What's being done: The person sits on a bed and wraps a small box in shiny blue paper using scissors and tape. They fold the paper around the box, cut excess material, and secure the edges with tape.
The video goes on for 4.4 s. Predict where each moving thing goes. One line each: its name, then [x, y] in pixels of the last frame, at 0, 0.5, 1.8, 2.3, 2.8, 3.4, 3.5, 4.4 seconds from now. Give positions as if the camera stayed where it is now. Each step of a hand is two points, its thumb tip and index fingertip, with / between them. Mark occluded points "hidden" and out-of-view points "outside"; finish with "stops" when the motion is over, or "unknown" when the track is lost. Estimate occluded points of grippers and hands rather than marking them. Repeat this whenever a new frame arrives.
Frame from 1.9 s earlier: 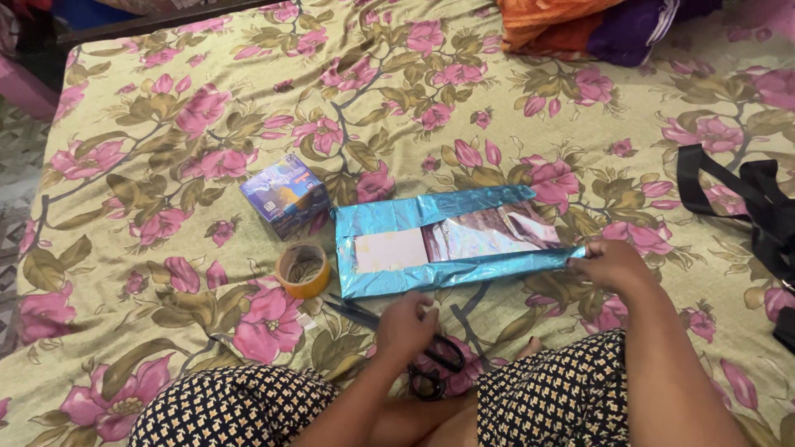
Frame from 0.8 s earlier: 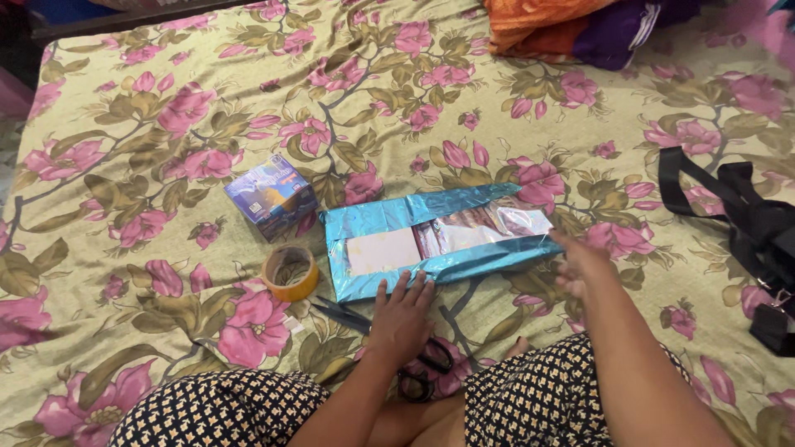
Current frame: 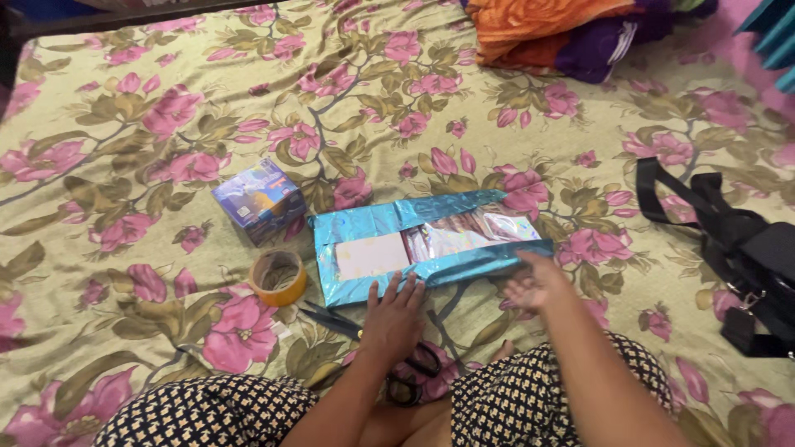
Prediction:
box in shiny blue wrapping paper: [425, 246] [429, 243] [427, 234] [433, 226] [393, 249] stops
left hand: [417, 323]/[419, 282] [420, 318]/[422, 278] [355, 277]/[316, 267] [366, 283]/[327, 281] [310, 247]/[326, 258] [323, 253]/[324, 257] [320, 250]/[320, 254] [339, 264]/[336, 259]
right hand: [519, 251]/[519, 269] [443, 279]/[440, 280] [427, 276]/[434, 280] [456, 242]/[462, 240] [453, 246]/[444, 237] [447, 251]/[438, 243] [446, 251]/[437, 244] [446, 251]/[439, 237]

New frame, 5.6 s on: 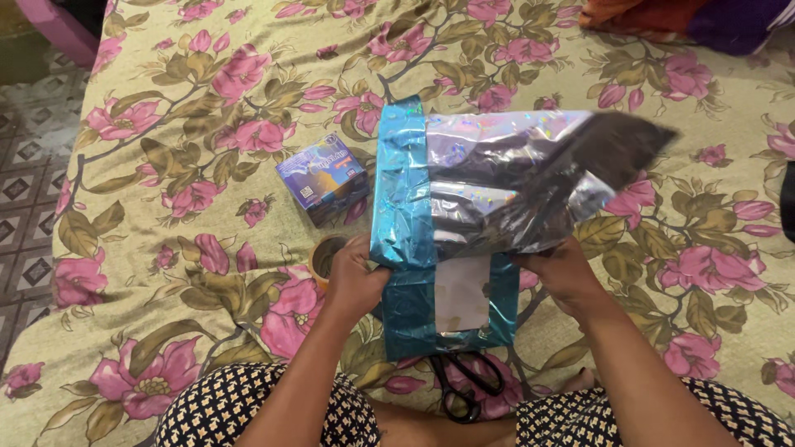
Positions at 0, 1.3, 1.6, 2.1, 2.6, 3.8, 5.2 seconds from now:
box in shiny blue wrapping paper: [470, 236] [466, 239] [472, 221] [481, 235] [485, 257] [461, 257] [469, 238]
left hand: [389, 265]/[399, 252] [399, 243]/[382, 217] [423, 271]/[412, 251] [427, 290]/[425, 278] [419, 304]/[424, 292] [389, 241]/[393, 243] [414, 265]/[414, 260]
right hand: [515, 259]/[514, 236] [516, 237]/[514, 236] [516, 239]/[518, 235] [540, 222]/[543, 217] [610, 198]/[615, 194] [519, 253]/[508, 249] [519, 246]/[512, 237]

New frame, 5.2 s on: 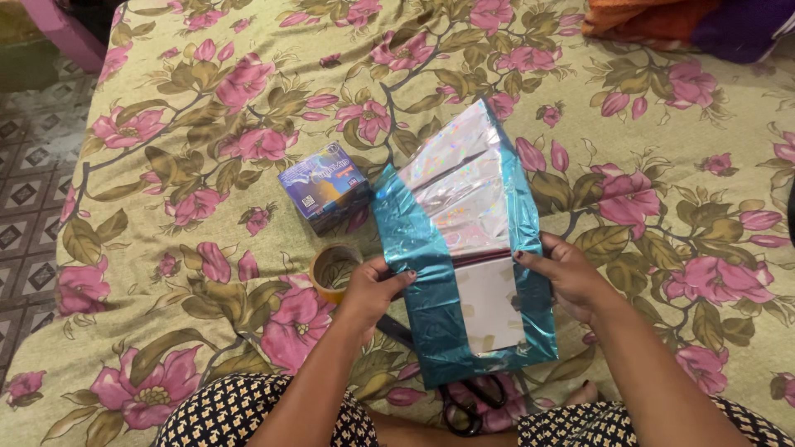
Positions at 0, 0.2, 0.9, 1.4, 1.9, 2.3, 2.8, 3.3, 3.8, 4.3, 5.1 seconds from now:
box in shiny blue wrapping paper: [470, 248] [473, 257] [468, 247] [471, 249] [483, 247] [480, 294] [484, 310] [481, 318] [474, 306] [487, 315] [487, 325]
left hand: [414, 274]/[415, 269] [413, 276]/[412, 268] [403, 278]/[407, 266] [403, 281]/[401, 281] [417, 282]/[419, 267] [400, 288]/[418, 279] [397, 293]/[411, 294] [389, 302]/[406, 302] [397, 258]/[376, 250] [397, 269]/[392, 257] [405, 284]/[404, 278]
right hand: [520, 256]/[512, 247] [525, 256]/[517, 242] [526, 260]/[523, 244] [524, 258]/[528, 242] [547, 236]/[540, 223] [538, 263]/[530, 240] [596, 299]/[572, 292] [537, 280]/[537, 275] [535, 274]/[532, 272] [541, 271]/[534, 263] [532, 288]/[532, 292]

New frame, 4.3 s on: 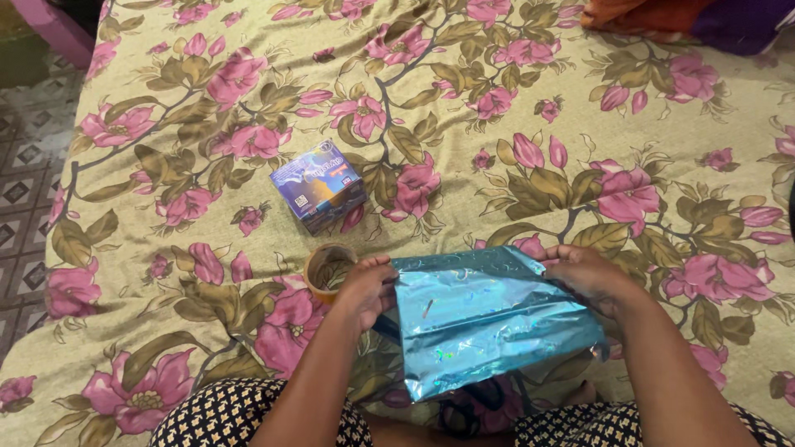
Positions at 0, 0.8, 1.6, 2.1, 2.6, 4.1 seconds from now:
box in shiny blue wrapping paper: [487, 318] [487, 328] [483, 352] [484, 311] [482, 262] [402, 243]
left hand: [394, 272]/[389, 259] [403, 287]/[402, 281] [410, 317]/[404, 315] [409, 290]/[403, 286] [446, 315]/[403, 295] [352, 266]/[364, 272]
right hand: [542, 273]/[535, 264] [533, 289]/[533, 293] [539, 334]/[541, 329] [540, 266]/[546, 259] [524, 272]/[522, 273] [487, 288]/[489, 287]

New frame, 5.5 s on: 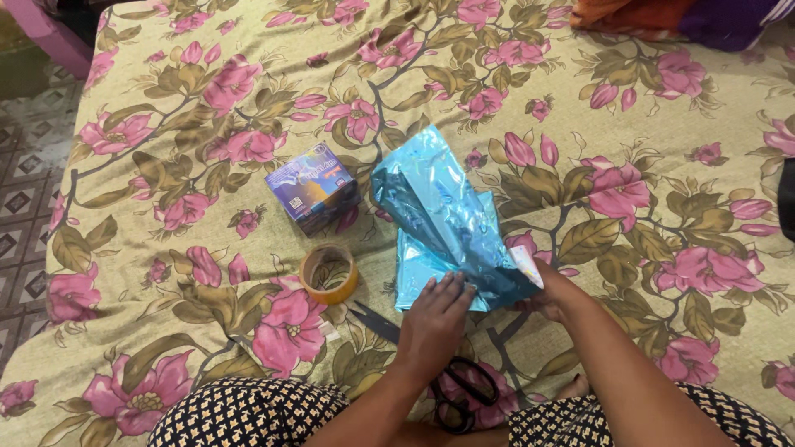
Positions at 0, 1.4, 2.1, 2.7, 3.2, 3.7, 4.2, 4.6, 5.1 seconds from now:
box in shiny blue wrapping paper: [450, 236] [468, 239] [471, 239] [465, 247] [469, 250] [465, 240] [461, 249] [466, 244] [464, 236]
left hand: [460, 309]/[471, 286] [469, 329]/[480, 295] [426, 314]/[421, 306] [424, 305]/[399, 277] [435, 293]/[427, 289] [417, 288]/[416, 285] [411, 291]/[393, 276] [428, 331]/[431, 314] [442, 336]/[442, 304]
right hand: [510, 256]/[498, 271] [529, 285]/[529, 268] [536, 282]/[537, 263] [531, 286]/[532, 267] [533, 284]/[530, 266] [544, 266]/[542, 246] [516, 298]/[521, 284] [530, 285]/[532, 255] [540, 272]/[537, 244]

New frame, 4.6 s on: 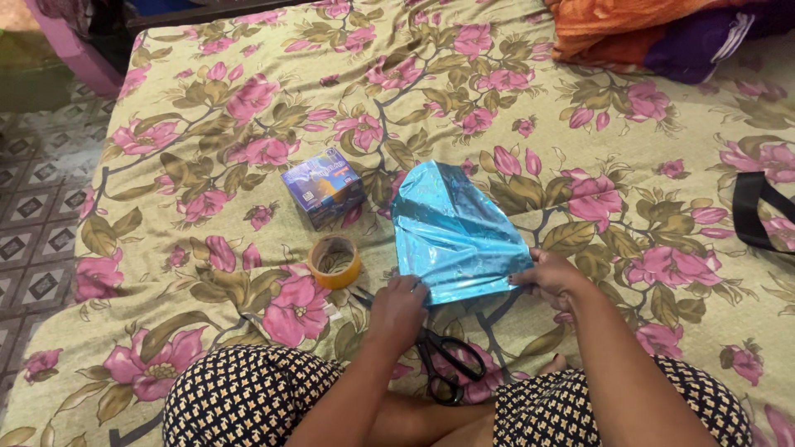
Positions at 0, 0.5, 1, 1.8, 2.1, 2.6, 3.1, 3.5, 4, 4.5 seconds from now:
box in shiny blue wrapping paper: [456, 238] [455, 230] [431, 242] [405, 243] [460, 248] [460, 247] [458, 243] [452, 243] [471, 242] [510, 234]
left hand: [422, 309]/[425, 294] [434, 313]/[435, 285] [378, 282]/[374, 277] [363, 274]/[368, 281] [390, 277]/[392, 292] [369, 272]/[371, 292] [365, 266]/[370, 287] [356, 265]/[364, 289] [398, 249]/[409, 276] [555, 261]/[547, 267]
right hand: [512, 278]/[514, 254] [520, 264]/[517, 242] [513, 253]/[513, 249] [507, 256]/[507, 263] [564, 261]/[565, 268] [562, 267]/[570, 272] [488, 302]/[492, 287] [478, 333]/[461, 289] [474, 339]/[462, 288] [464, 323]/[467, 297]

